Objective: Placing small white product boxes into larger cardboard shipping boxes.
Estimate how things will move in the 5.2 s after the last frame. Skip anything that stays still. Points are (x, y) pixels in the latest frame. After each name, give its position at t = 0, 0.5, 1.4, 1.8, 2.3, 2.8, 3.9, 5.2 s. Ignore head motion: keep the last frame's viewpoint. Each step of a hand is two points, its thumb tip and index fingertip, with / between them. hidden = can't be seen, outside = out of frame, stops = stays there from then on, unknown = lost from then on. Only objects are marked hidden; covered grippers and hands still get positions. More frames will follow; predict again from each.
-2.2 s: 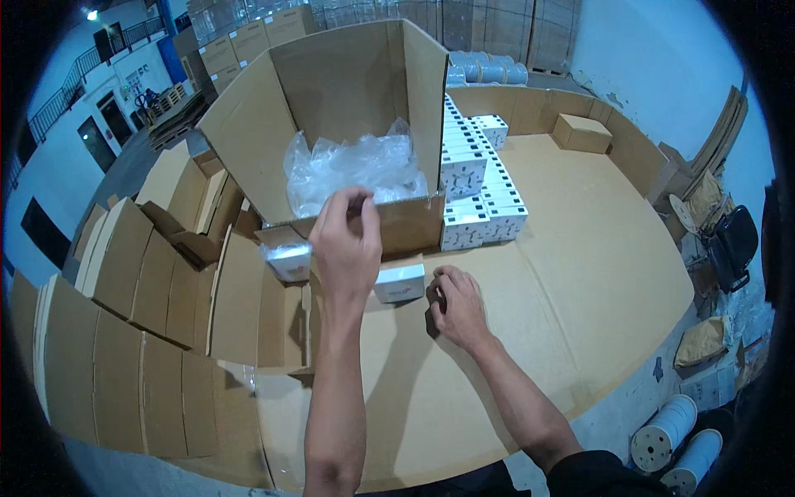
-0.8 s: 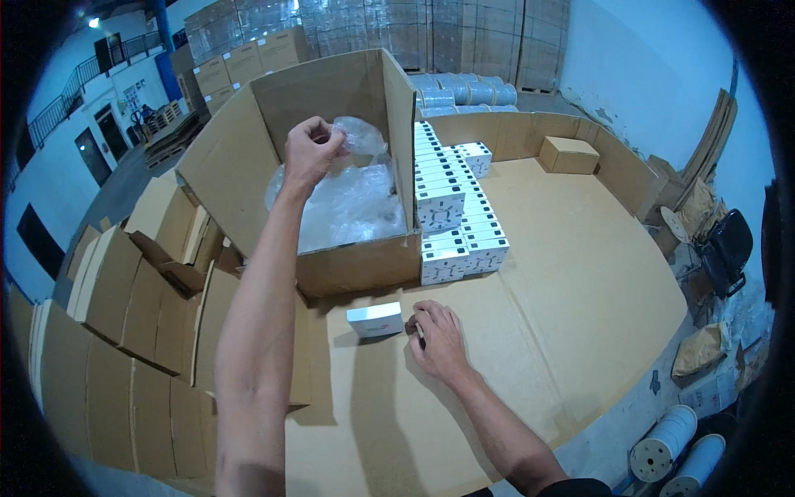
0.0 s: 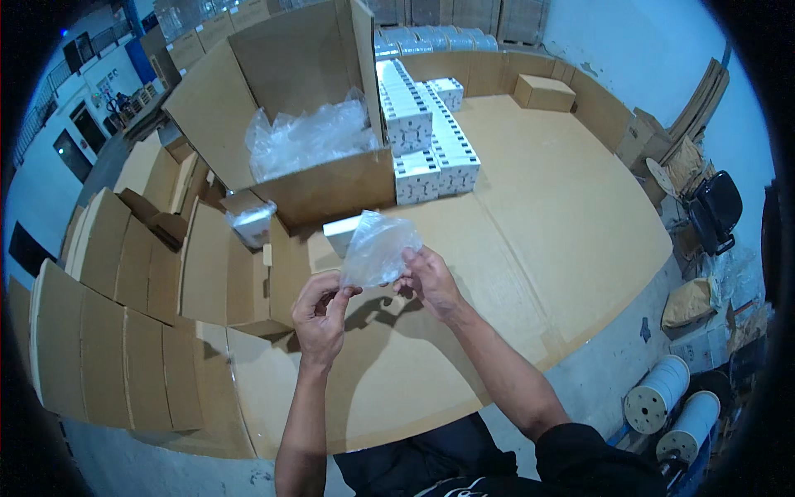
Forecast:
clear plastic bag: (379, 250) (362, 296) (369, 290) (355, 283) (365, 288) (368, 325) (368, 307) (364, 291)
left hand: (347, 289)/(348, 284) (349, 276)/(351, 277) (335, 270)/(335, 274) (320, 270)/(323, 273) (329, 270)/(323, 267) (352, 274)/(353, 283) (340, 270)/(334, 277) (330, 273)/(344, 274)
right hand: (402, 250)/(392, 251) (368, 297)/(370, 282) (398, 256)/(398, 261) (378, 284)/(382, 284) (395, 270)/(397, 268) (376, 299)/(380, 289) (381, 274)/(381, 267) (407, 249)/(404, 241)

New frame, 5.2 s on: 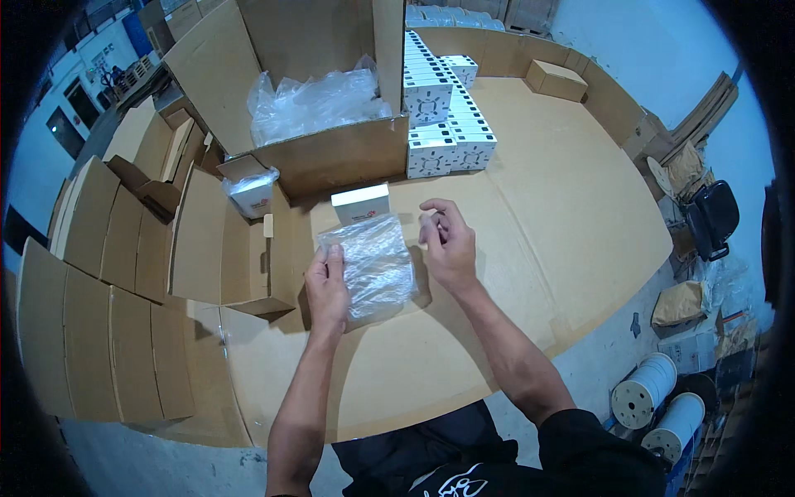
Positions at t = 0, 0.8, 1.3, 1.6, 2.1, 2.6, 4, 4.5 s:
clear plastic bag: (371, 266) (373, 268) (377, 265) (371, 269) (371, 271) (377, 263) (366, 257) (359, 246)
left hand: (337, 246)/(351, 248) (346, 249)/(347, 253) (341, 247)/(348, 259) (330, 242)/(341, 253) (332, 241)/(342, 247) (385, 275)/(359, 241) (386, 276)/(350, 245) (375, 268)/(336, 236)
right hand: (420, 224)/(418, 215) (393, 248)/(393, 254) (408, 233)/(398, 233) (398, 237)/(392, 251) (397, 234)/(396, 251) (413, 219)/(404, 222) (360, 233)/(361, 234) (397, 200)/(386, 177)

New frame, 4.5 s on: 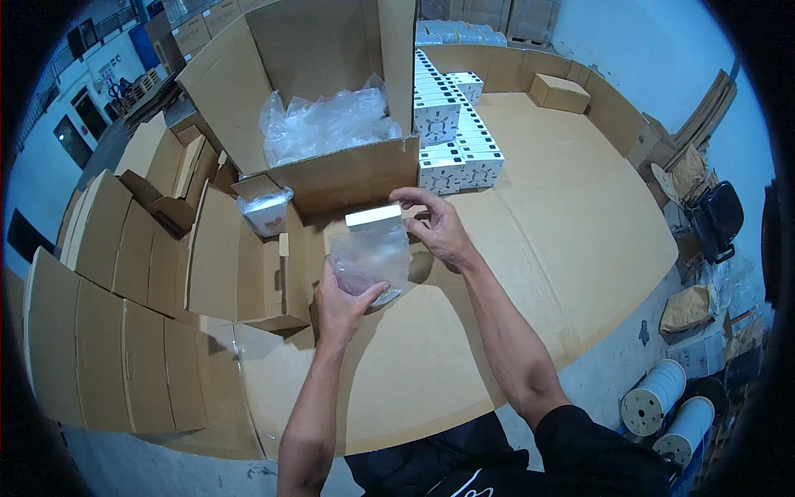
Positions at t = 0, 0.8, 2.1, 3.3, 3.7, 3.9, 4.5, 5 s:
small white product box: (375, 229) (387, 190) (381, 244) (370, 247) (368, 252) (365, 248) (371, 251) (375, 260)
clear plastic bag: (371, 263) (372, 266) (377, 273) (373, 255) (368, 245) (365, 242) (370, 242) (373, 254)
left hand: (388, 285)/(349, 254) (389, 287)/(353, 253) (389, 287)/(358, 260) (331, 236)/(342, 224) (326, 234)/(337, 218) (323, 233)/(336, 217) (318, 232)/(331, 215) (362, 249)/(360, 239)
right hand: (409, 219)/(398, 196) (416, 199)/(424, 190) (400, 223)/(409, 212) (397, 218)/(395, 217) (397, 222)/(395, 219) (401, 219)/(399, 217) (377, 245)/(379, 220) (382, 248)/(378, 239)

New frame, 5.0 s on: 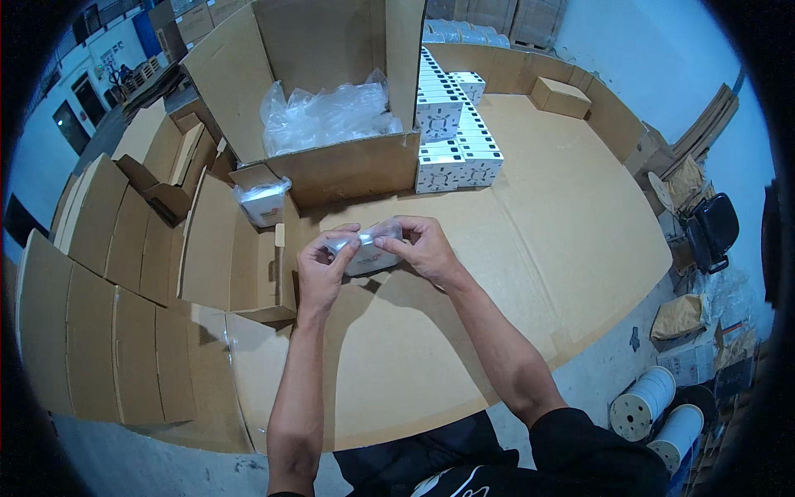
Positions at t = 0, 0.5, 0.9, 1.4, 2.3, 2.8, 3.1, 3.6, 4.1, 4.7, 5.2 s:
small white product box: (369, 255) (374, 254) (370, 254) (372, 252) (372, 251) (372, 253) (374, 221) (275, 179) (258, 198) (264, 215) (262, 210)
clear plastic bag: (368, 248) (373, 248) (369, 249) (371, 247) (372, 249) (372, 250) (373, 219) (272, 178) (257, 196) (262, 212) (260, 205)
left hand: (357, 243)/(354, 233) (349, 236)/(343, 244) (347, 230)/(336, 246) (348, 231)/(339, 242) (363, 247)/(354, 229) (368, 252)/(360, 237) (373, 313)/(351, 276) (376, 375)/(347, 337) (376, 375)/(347, 337) unknown
right hand: (377, 243)/(373, 234) (383, 235)/(384, 235) (385, 229)/(389, 219) (386, 250)/(377, 236) (385, 248)/(382, 229) (393, 247)/(386, 229) (396, 223)/(393, 207) (306, 179)/(305, 166) (281, 186)/(276, 173) (283, 203)/(279, 194) (319, 219)/(310, 190)

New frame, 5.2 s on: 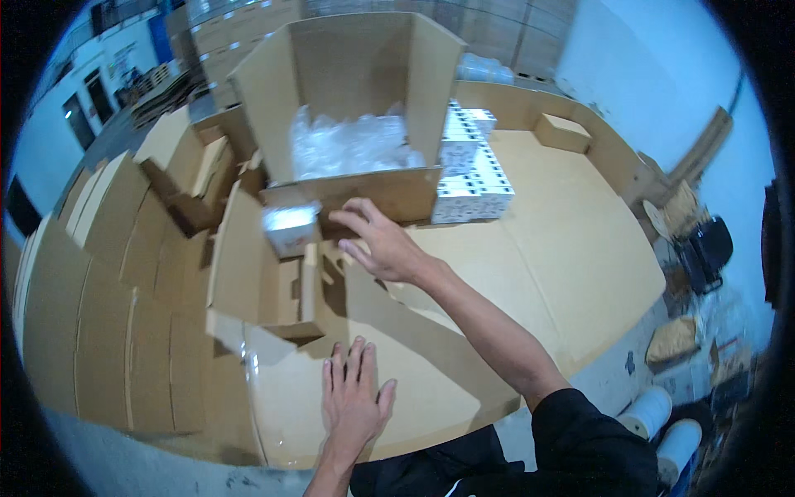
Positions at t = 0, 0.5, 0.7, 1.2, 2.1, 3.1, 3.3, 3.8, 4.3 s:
small white product box: hidden (487, 127) (487, 127) (478, 129) (523, 231) (394, 233) (397, 241) stops
left hand: (394, 385)/(371, 349) (398, 284)/(393, 258) (389, 272)/(387, 249) (389, 271)/(389, 247) (410, 279)/(408, 262) (379, 255)/(368, 236) (379, 261)/(370, 242) (384, 263)/(367, 237) (398, 149)/(399, 143)
right hand: (346, 243)/(339, 214) (505, 161)/(502, 145) (495, 145)/(491, 126) (484, 143)/(483, 121) (528, 237)/(529, 222) (416, 255)/(421, 244) (419, 255)/(428, 243) (428, 262)/(429, 239) (442, 264)/(439, 242)

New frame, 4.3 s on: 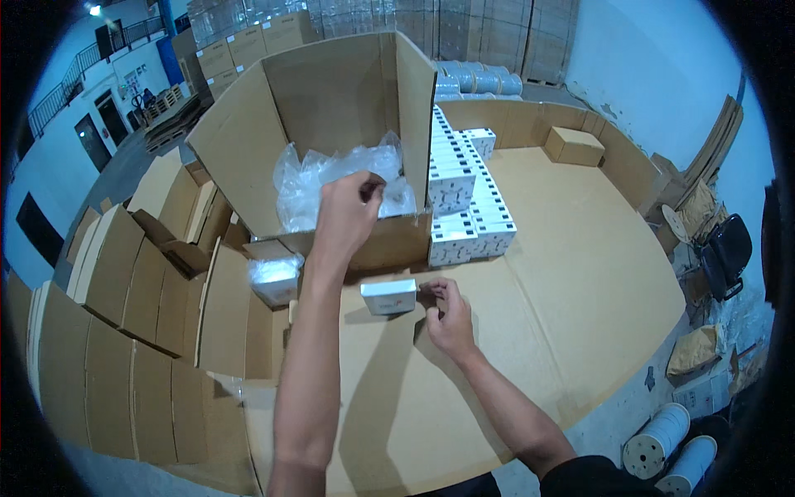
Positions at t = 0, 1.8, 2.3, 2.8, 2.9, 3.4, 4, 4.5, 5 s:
clear plastic bag: hidden hidden (386, 163) (367, 109) (362, 114) (394, 348) (387, 334) (386, 338) (403, 341)
left hand: (377, 192)/(378, 184) (392, 202)/(391, 195) (399, 170)/(389, 166) (353, 96)/(342, 101) (342, 101)/(332, 103) (378, 323)/(372, 317) (361, 325)/(367, 329) (357, 326)/(357, 327) (397, 342)/(379, 331)
right hand: (436, 308)/(432, 285) (425, 309)/(422, 297) (423, 307)/(420, 296) (425, 304)/(422, 296) (426, 303)/(423, 294) (422, 329)/(418, 327) (405, 334)/(412, 334) (407, 354)/(409, 346) (418, 321)/(413, 324)

